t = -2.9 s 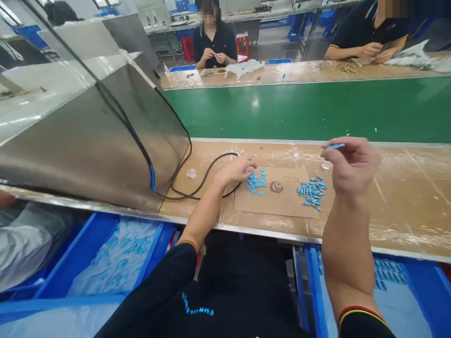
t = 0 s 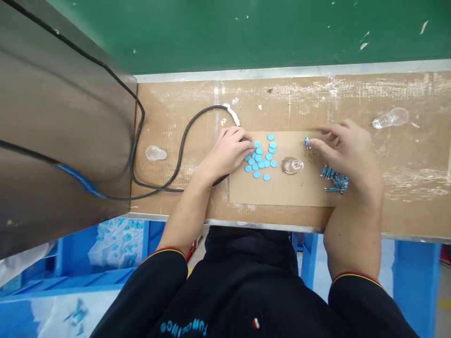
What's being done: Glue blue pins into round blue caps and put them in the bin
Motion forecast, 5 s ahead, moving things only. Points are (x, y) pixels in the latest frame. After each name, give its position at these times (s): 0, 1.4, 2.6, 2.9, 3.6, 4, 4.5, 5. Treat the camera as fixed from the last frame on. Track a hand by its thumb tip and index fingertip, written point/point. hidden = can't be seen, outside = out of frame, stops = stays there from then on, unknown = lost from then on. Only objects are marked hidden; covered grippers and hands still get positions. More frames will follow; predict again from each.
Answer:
blue pin with metal tip: (308, 143) (318, 161) (301, 163) (301, 163) (310, 173) (315, 178) (327, 191) (279, 184)
left hand: (251, 150)/(254, 151) (273, 186)/(271, 190) (268, 172)/(270, 177) (271, 176)/(272, 182) (270, 176)/(272, 184) (272, 177)/(272, 183) (266, 173)/(268, 178) (272, 173)/(267, 177)
right hand: (309, 137)/(315, 131) (315, 162)/(318, 161) (303, 162)/(304, 168) (303, 162)/(303, 168) unknown

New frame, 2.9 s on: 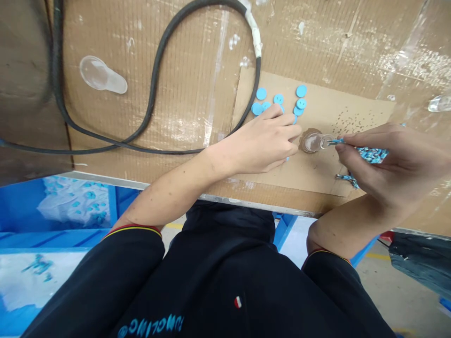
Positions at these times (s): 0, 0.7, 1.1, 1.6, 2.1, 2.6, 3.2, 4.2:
blue pin with metal tip: (335, 142) (334, 156) (333, 162) (355, 184) (290, 164) (288, 163) (286, 163) (311, 180)
round blue cap: (287, 159) (287, 159) (287, 159) (287, 159) (287, 159) (275, 163) (277, 163) (302, 176)
left hand: (283, 152)/(280, 159) (281, 151)/(279, 161) (285, 153)/(280, 161) (278, 147)/(276, 153) (286, 148)/(276, 152) (288, 153)/(274, 153) (283, 146)/(278, 153) (285, 153)/(291, 162)

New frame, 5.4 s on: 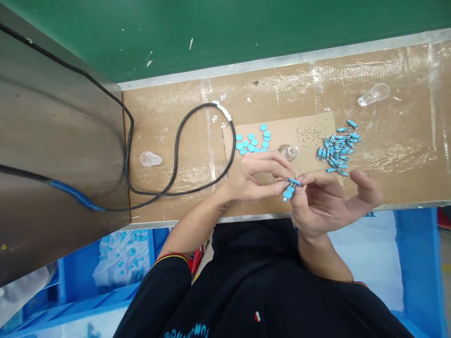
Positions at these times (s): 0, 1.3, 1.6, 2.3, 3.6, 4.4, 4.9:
blue pin with metal tip: (295, 182) (400, 230) (380, 218) hidden (378, 216) (376, 221) (374, 218)
left hand: (293, 190)/(294, 187) (263, 151)/(255, 149) (262, 147)/(250, 144) (261, 148)/(248, 146) (264, 147)/(247, 144) stops
right hand: (291, 185)/(332, 180) (405, 225)/(402, 229) (383, 211)/(383, 215) unknown

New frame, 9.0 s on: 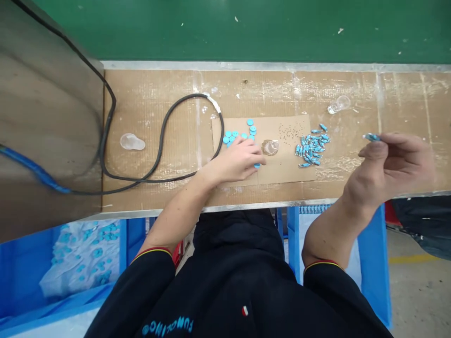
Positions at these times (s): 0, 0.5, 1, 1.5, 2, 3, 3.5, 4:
blue pin with metal tip: (371, 137) (300, 132) (291, 137) (288, 137) (282, 137) (274, 141) stops
round blue cap: (257, 166) (254, 165) (250, 163) (247, 162) stops
left hand: (255, 165)/(260, 165) (252, 164)/(251, 165) (248, 170)/(246, 169) (247, 162)/(249, 164) (246, 163)/(246, 166) (250, 162)/(252, 164) stops
right hand: (375, 141)/(374, 136) (308, 137)/(301, 135) (301, 137)/(290, 135) (297, 138)/(294, 130) (291, 138)/(294, 133) (283, 144)/(285, 136) (281, 144)/(282, 139) (280, 145)/(282, 141)

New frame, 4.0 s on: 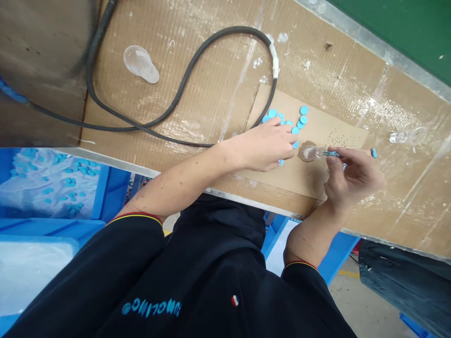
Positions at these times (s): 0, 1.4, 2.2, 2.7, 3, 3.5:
blue pin with metal tip: (332, 153) (331, 154) (290, 165) (287, 161) stops
left hand: (278, 157)/(280, 159) (278, 156)/(280, 160) (279, 150)/(277, 160) (276, 148)/(277, 157) (277, 148)/(278, 158) (276, 149)/(271, 158)
right hand: (327, 156)/(331, 153) (327, 156)/(332, 153) (289, 167)/(292, 162) (287, 164)/(289, 160) stops

